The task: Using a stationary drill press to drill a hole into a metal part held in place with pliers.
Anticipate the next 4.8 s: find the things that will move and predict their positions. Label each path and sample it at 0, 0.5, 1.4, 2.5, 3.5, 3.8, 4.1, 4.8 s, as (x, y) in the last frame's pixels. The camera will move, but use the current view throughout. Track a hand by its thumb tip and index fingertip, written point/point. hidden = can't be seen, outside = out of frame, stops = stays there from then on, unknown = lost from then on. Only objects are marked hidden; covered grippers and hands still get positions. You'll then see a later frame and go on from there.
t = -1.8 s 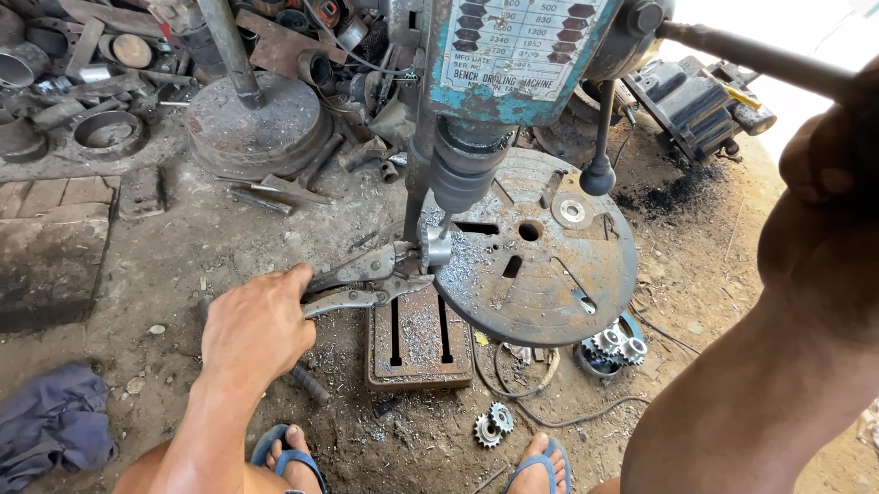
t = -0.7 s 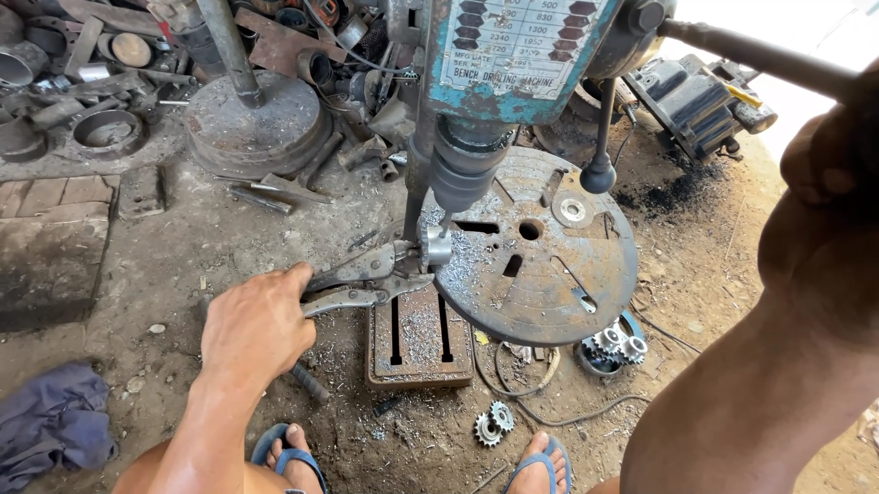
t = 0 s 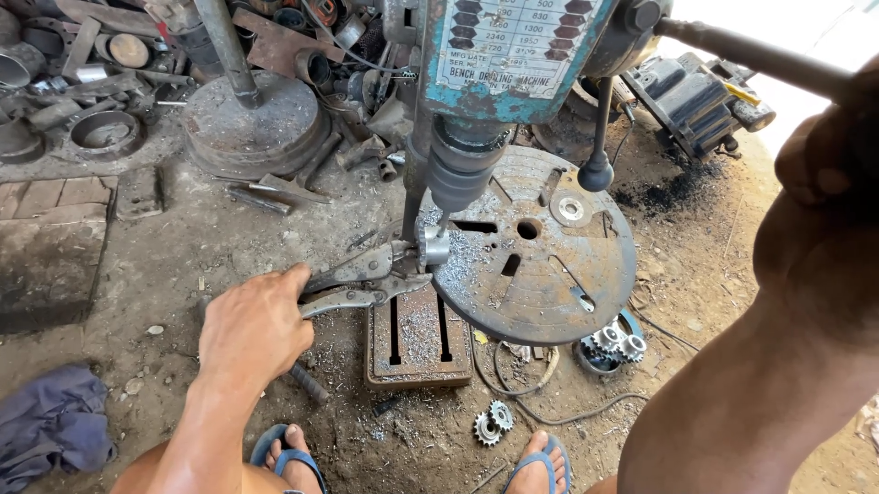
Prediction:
right hand: outside/(872, 84) outside/(873, 87) outside/(872, 88) outside/(869, 100) outside/(871, 104) outside/(871, 98) outside/(869, 90) outside/(861, 99)

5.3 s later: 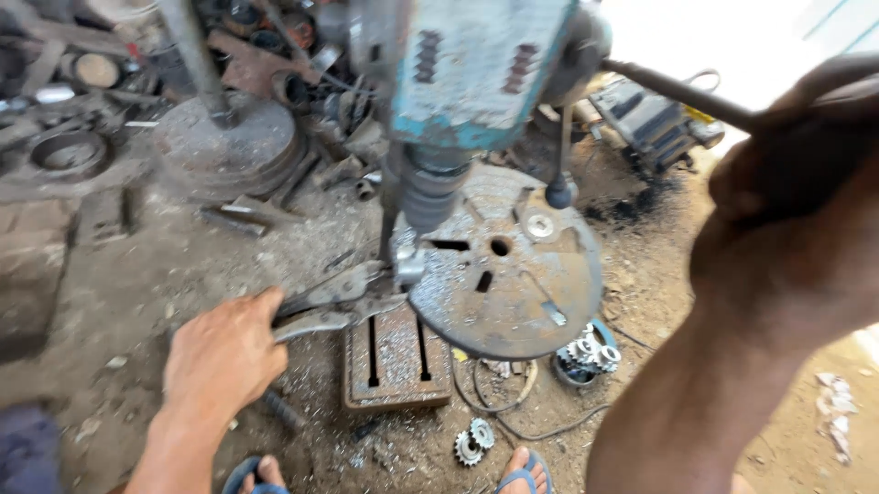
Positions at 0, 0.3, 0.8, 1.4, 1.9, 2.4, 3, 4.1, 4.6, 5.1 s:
locking pliers: (334, 302) (314, 312) (326, 304) (336, 293) stops
small metal sprocket hub: (408, 266) (389, 271) (394, 266) (404, 256) stops
drill press feed handle: (700, 100) (670, 88) (737, 58) (779, 41) (701, 62) (703, 70) (702, 76) stops
left hand: (264, 343)/(273, 305) (250, 356)/(252, 350) (266, 344)/(270, 307) (273, 330)/(273, 288) (267, 344)/(276, 302) (261, 331)/(276, 300) (259, 329)/(275, 284) stops
right hand: outside/(791, 105) (861, 86)/(788, 101) outside/(805, 85) outside outside/(876, 74) outside/(836, 97) (875, 85)/(817, 107) (853, 109)/(805, 104) (850, 109)/(807, 106) (844, 108)/(811, 102)

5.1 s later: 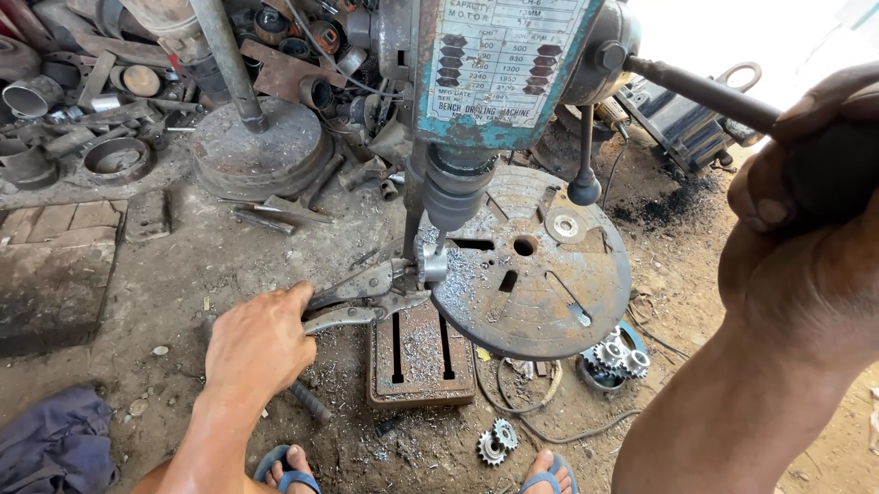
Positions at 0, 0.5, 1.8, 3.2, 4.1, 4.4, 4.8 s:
right hand: (869, 125)/(836, 118) (874, 131)/(834, 119) (868, 143)/(830, 114) (867, 136)/(828, 120) (868, 158)/(813, 131) (872, 163)/(809, 131) (871, 165)/(800, 136)

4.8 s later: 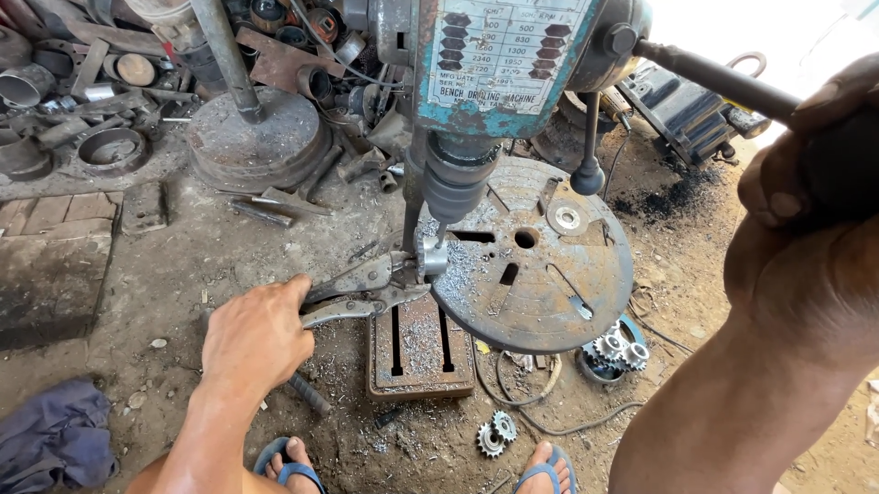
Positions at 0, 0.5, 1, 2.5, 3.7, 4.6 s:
right hand: outside/(819, 123) outside/(827, 119) outside/(847, 108) outside/(853, 107) outside/(877, 121) outside/(812, 130)

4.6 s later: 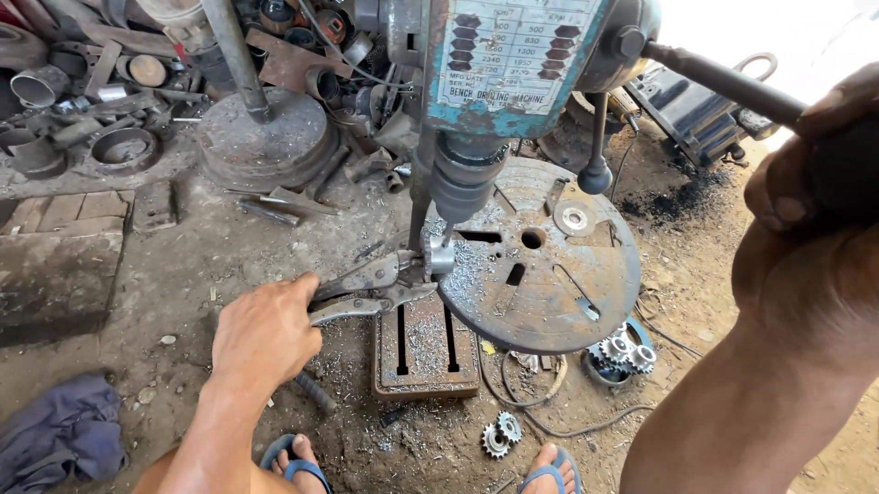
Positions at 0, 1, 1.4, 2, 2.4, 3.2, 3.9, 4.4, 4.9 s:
locking pliers: (367, 288) (365, 290) (366, 292) (364, 290) (347, 297) (366, 288) stops
small metal sprocket hub: (439, 257) (438, 258) (438, 260) (438, 258) (422, 265) (439, 258) stops
drill press feed handle: (742, 89) (745, 91) (747, 93) (744, 97) (715, 109) (741, 91) stops
left hand: (294, 323)/(310, 282) (290, 322)/(308, 280) (292, 324)/(306, 285) (291, 326)/(309, 282) (272, 336)/(285, 318) (295, 323)/(310, 281) stops
right hand: outside/(818, 134) (858, 154)/(815, 139) (859, 154)/(815, 134) (872, 157)/(809, 140) outside/(842, 137) outside/(843, 124) outside/(849, 120) outside/(813, 145) (878, 176)/(812, 139)

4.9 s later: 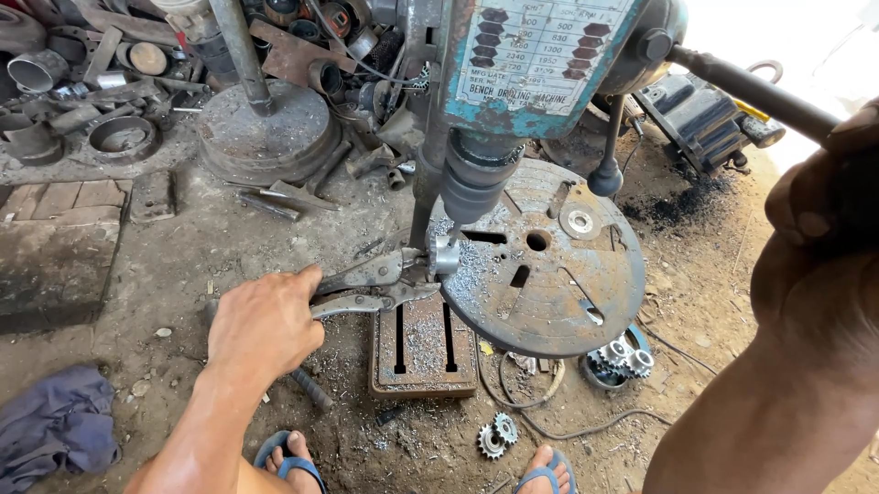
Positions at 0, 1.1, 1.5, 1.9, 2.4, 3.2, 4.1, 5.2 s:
left hand: (298, 317)/(311, 277) (299, 321)/(312, 285) (298, 324)/(309, 292) (299, 323)/(315, 277) (297, 321)/(313, 280) (297, 321)/(310, 286) (299, 322)/(313, 278) (296, 320)/(307, 295)

